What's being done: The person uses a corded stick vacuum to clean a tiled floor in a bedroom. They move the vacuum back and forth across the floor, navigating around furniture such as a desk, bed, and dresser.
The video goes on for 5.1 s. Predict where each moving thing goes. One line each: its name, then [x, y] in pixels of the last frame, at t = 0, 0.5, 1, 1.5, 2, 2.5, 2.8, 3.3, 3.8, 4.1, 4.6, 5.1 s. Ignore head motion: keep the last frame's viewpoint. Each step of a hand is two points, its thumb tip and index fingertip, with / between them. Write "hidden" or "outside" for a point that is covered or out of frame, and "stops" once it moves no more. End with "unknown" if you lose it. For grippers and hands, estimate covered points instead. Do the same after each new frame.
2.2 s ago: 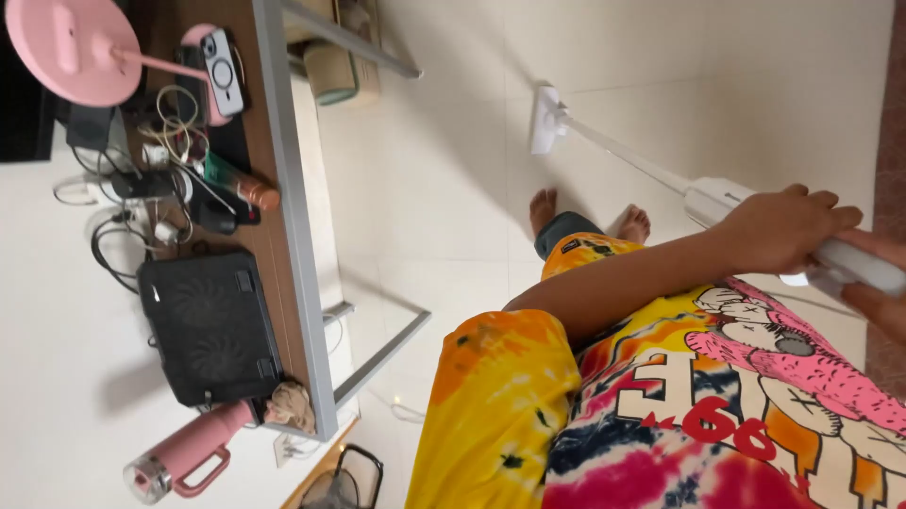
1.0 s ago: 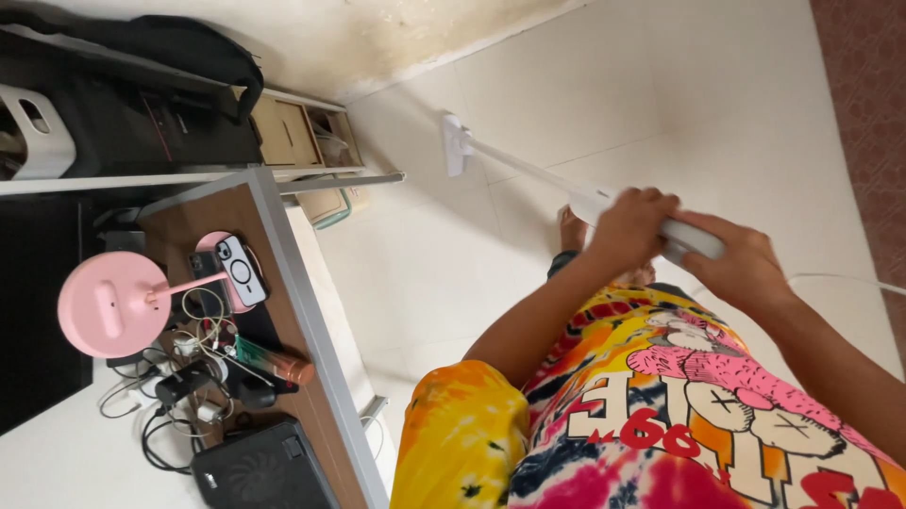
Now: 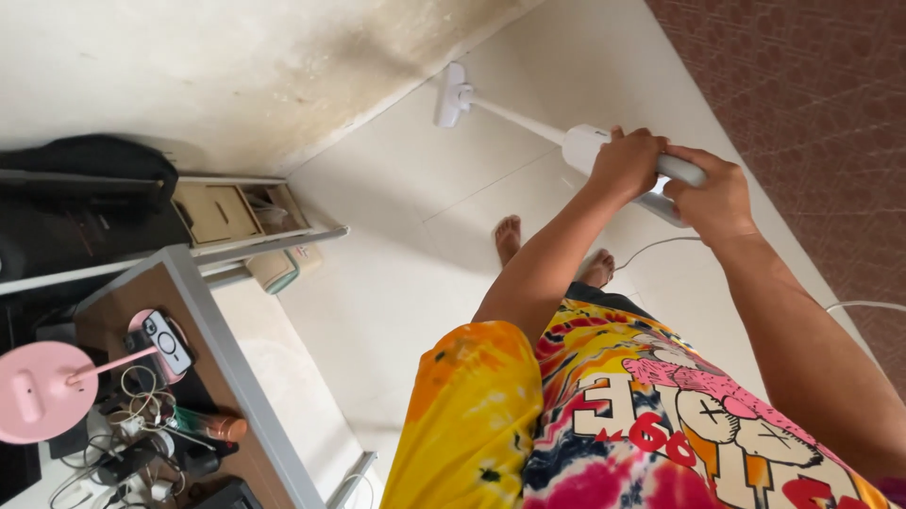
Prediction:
white corded stick vacuum: [580, 146] [704, 141] [721, 251] [651, 250] [654, 426] outside [641, 506] [637, 356] [663, 441] outside outside [789, 471]
left hand: [642, 162]/[668, 154] [759, 196]/[772, 191] [745, 337]/[758, 338] [643, 302]/[659, 316] [641, 479]/[662, 487] outside outside [613, 392]/[639, 386] [655, 481]/[683, 477] outside outside [765, 496]/[789, 502]
right hand: [676, 189]/[663, 153] [793, 216]/[795, 181] [755, 362]/[780, 338] [635, 337]/[673, 318] outside outside outside [629, 443]/[653, 410] outside/[690, 505] outside outside outside

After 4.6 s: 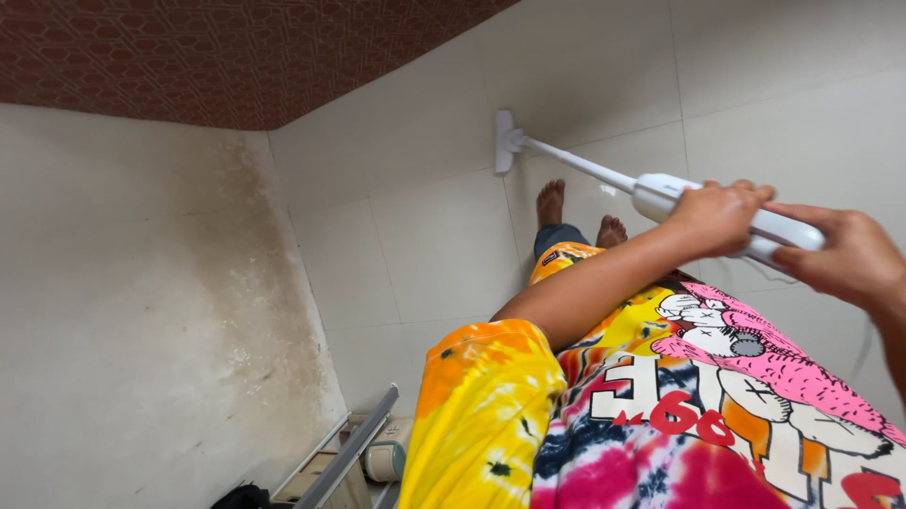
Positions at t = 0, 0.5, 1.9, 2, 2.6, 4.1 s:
white corded stick vacuum: [651, 194] [497, 127] outside outside [626, 34] [768, 56]
left hand: [751, 224]/[762, 210] [548, 142]/[563, 119] outside outside [716, 46]/[730, 6] [877, 47]/[879, 25]
right hand: [782, 255]/[764, 207] [564, 148]/[553, 115] outside outside [756, 30]/[729, 4] outside

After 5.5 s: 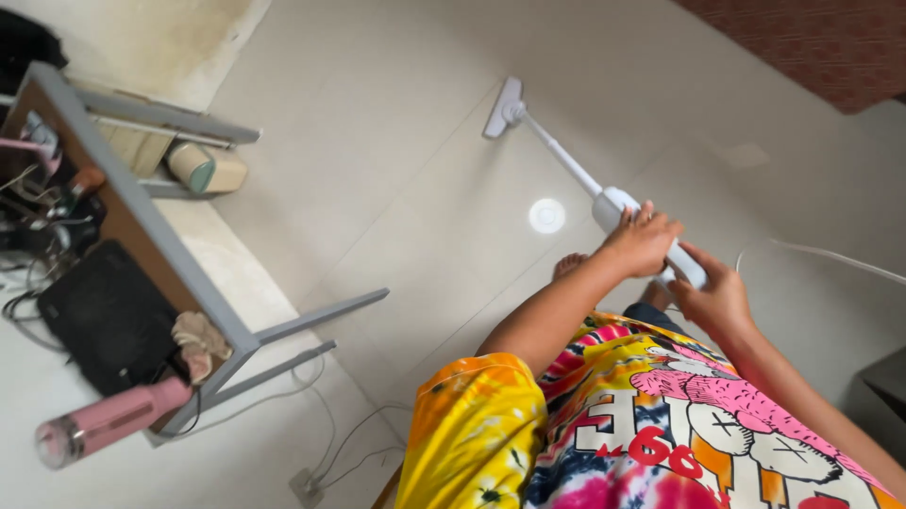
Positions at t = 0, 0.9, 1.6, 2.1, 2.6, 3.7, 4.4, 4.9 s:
white corded stick vacuum: [610, 206] [583, 243] [592, 231] [690, 386] [611, 370] [558, 418] [446, 381] [475, 370]
left hand: [665, 247]/[675, 234] [648, 299]/[662, 286] [660, 278]/[673, 270] [764, 472]/[775, 458] [667, 433]/[681, 414] [630, 483]/[638, 467] [495, 405]/[507, 391] [535, 388]/[539, 376]
right hand: [675, 279]/[677, 247] [647, 327]/[649, 286] [660, 314]/[664, 274] outside/[780, 483] [681, 486]/[685, 438] outside/[627, 483] [504, 453]/[495, 410] [551, 434]/[536, 391]

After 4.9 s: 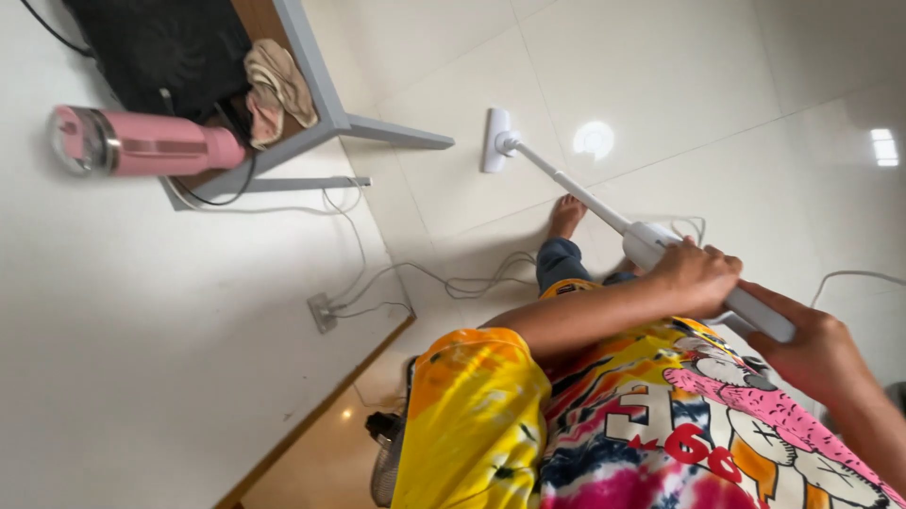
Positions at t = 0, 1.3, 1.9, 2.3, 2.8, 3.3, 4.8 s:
white corded stick vacuum: [641, 242] [526, 219] [679, 196] [569, 243] [707, 231] outside [696, 41]
left hand: [716, 284]/[720, 273] [586, 251]/[568, 210] [790, 220]/[761, 183] [629, 261]/[599, 223] [815, 259]/[785, 216] outside [755, 99]/[789, 56]
right hand: [755, 337]/[745, 285] [606, 254]/[575, 218] [840, 229]/[778, 188] [665, 264]/[618, 240] [876, 269]/[815, 225] outside [804, 111]/[796, 60]

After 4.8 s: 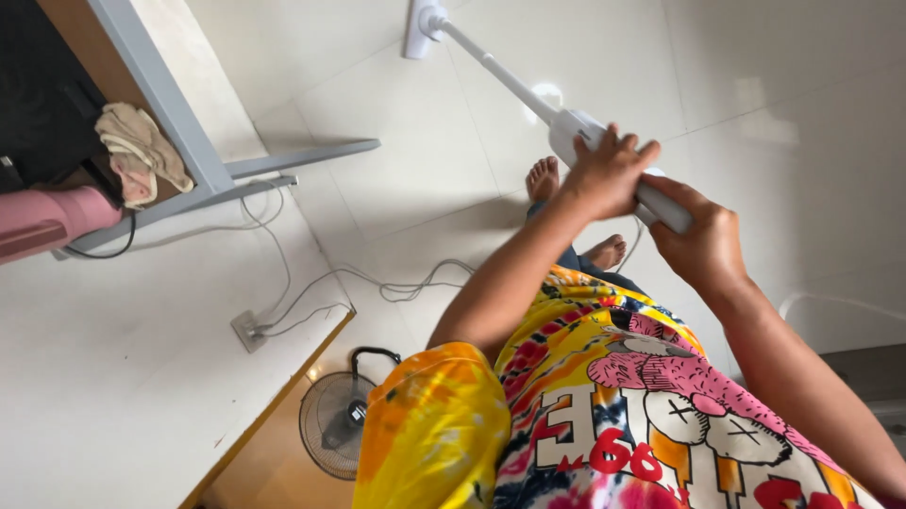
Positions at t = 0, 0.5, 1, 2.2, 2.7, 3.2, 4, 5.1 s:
white corded stick vacuum: [569, 133] [750, 327] [786, 336] [779, 92] [745, 384] [838, 314] [834, 358] outside
left hand: [625, 188]/[653, 152] [802, 411]/[814, 401] [804, 418]/[816, 414] [750, 191]/[774, 185] [710, 461]/[723, 470] [733, 356]/[759, 366] [732, 403]/[735, 411] outside
right hand: [652, 223]/[645, 176] [819, 476]/[839, 428] [798, 469]/[828, 440] [781, 234]/[812, 190] unknown

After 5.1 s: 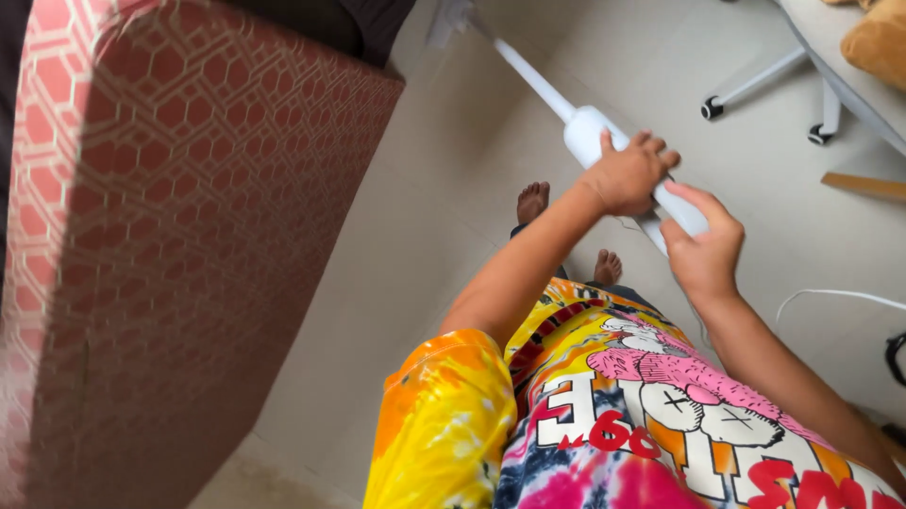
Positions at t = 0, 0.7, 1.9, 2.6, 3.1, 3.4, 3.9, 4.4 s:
white corded stick vacuum: [585, 130] [675, 225] [676, 375] [710, 337] [888, 351] outside outside outside
left hand: [648, 193]/[672, 165] [712, 307]/[734, 285] [701, 435]/[718, 408] [750, 384]/[766, 350] outside outside outside outside
right hand: [670, 222]/[669, 186] [736, 345]/[740, 306] [719, 496]/[716, 463] [800, 448]/[776, 415] outside outside outside outside

